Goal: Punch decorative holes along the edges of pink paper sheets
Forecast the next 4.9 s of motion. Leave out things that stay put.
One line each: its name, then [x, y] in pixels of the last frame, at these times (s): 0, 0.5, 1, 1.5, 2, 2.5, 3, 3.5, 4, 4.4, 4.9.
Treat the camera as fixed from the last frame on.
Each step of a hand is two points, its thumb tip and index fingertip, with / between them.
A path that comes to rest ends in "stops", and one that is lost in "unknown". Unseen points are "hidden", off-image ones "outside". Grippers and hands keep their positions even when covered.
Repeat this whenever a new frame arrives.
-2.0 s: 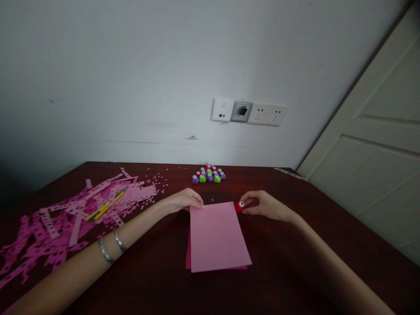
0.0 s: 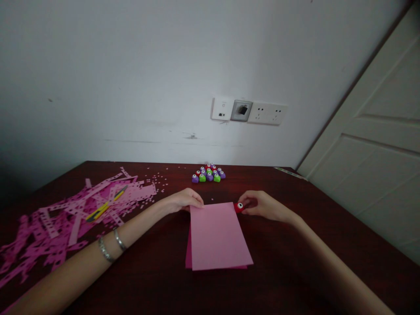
red craft punch: [239, 207] [239, 207] [238, 207] [235, 210] [232, 213] stops
left hand: [205, 208]/[204, 207] [205, 209]/[204, 208] [205, 208]/[204, 208] [206, 210]/[205, 210] [216, 224]/[216, 215] [225, 257]/[222, 224] unknown
right hand: [243, 213]/[239, 205] [243, 212]/[240, 206] [243, 213]/[240, 206] [239, 215]/[236, 210] [236, 218]/[234, 213] [235, 218]/[233, 213] [235, 217]/[233, 213] [235, 218]/[232, 212] [236, 203]/[240, 210] [231, 209]/[240, 217] [230, 212]/[240, 221]

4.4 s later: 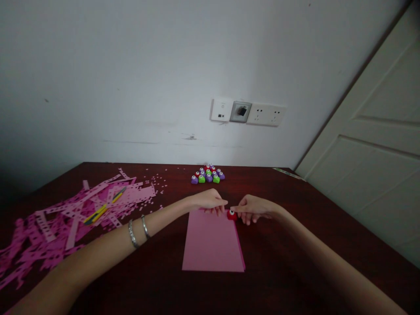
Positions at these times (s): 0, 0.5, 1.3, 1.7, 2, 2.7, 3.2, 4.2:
left hand: [229, 203]/[223, 214] [237, 215]/[226, 219] [238, 217]/[225, 218] [229, 211]/[225, 214] [232, 244]/[228, 220] stops
right hand: [231, 210]/[240, 219] [229, 214]/[239, 222] [233, 216]/[238, 221] [228, 212]/[239, 220] [234, 211]/[237, 211] [234, 220]/[232, 214] stops

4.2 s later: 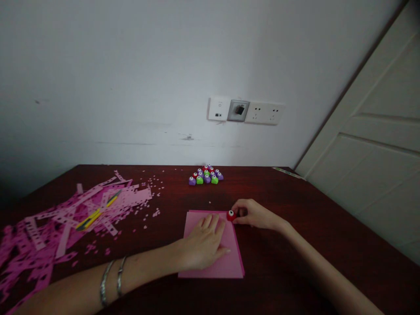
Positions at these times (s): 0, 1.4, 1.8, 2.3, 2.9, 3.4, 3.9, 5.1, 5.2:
red craft punch: [231, 215] [230, 216] [230, 216] [230, 217] [232, 216] [234, 214] [236, 205] [256, 196] [255, 196]
left hand: [230, 249]/[225, 222] [231, 244]/[225, 216] [221, 204]/[217, 213] [225, 232]/[222, 220] [225, 243]/[222, 220] [224, 243]/[221, 218] [225, 218]/[225, 202] [191, 186]/[190, 180] [191, 185]/[191, 180]
right hand: [234, 221]/[232, 216] [233, 218]/[234, 212] [231, 208]/[238, 218] [231, 223]/[232, 216] [233, 220]/[233, 216] [236, 218]/[236, 213] [238, 210]/[237, 204] [257, 199]/[258, 190] [258, 196]/[259, 188]

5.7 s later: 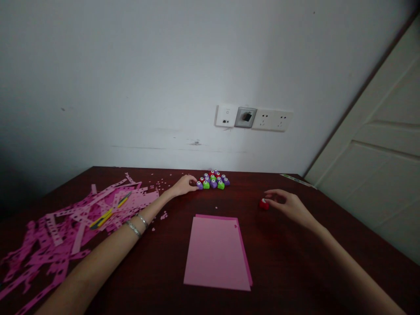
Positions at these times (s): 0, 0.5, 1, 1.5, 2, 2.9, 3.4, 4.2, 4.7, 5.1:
purple craft punch: [199, 186] [220, 196] [233, 211] [242, 214] [248, 222] [247, 222] [244, 221] stops
light pink paper sheet: [216, 251] [216, 251] [216, 251] [216, 251] [216, 251] [216, 246] stops
left hand: [199, 188]/[198, 185] [216, 201]/[218, 194] [229, 216]/[231, 210] [221, 226]/[223, 219] [211, 233]/[214, 219] [212, 220]/[212, 220] [213, 215]/[212, 216] stops
right hand: [266, 200]/[265, 194] [251, 203]/[246, 200] [237, 218]/[234, 212] [246, 220]/[243, 215] [252, 227]/[249, 223] [251, 228]/[248, 224] [248, 226]/[244, 221] stops

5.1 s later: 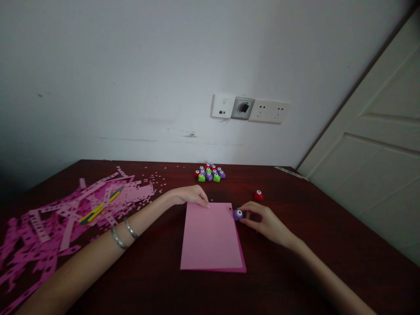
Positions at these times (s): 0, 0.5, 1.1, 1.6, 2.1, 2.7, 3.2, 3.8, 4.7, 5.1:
purple craft punch: [238, 214] [238, 214] [238, 214] [234, 217] [233, 220] [232, 219] [234, 219] stops
left hand: [209, 208]/[209, 209] [210, 209]/[208, 209] [211, 206]/[210, 207] [213, 208]/[211, 209] [216, 220]/[213, 205] [219, 240]/[218, 220] [227, 210]/[217, 215] [238, 221]/[225, 224] [234, 226]/[227, 224] [234, 226]/[227, 225]
right hand: [241, 219]/[237, 214] [241, 219]/[237, 214] [242, 219]/[238, 215] [239, 222]/[235, 217] [237, 225]/[233, 220] [237, 224]/[232, 219] [237, 215]/[237, 213] [231, 218]/[242, 226] [235, 220]/[241, 226] [235, 221]/[239, 226]

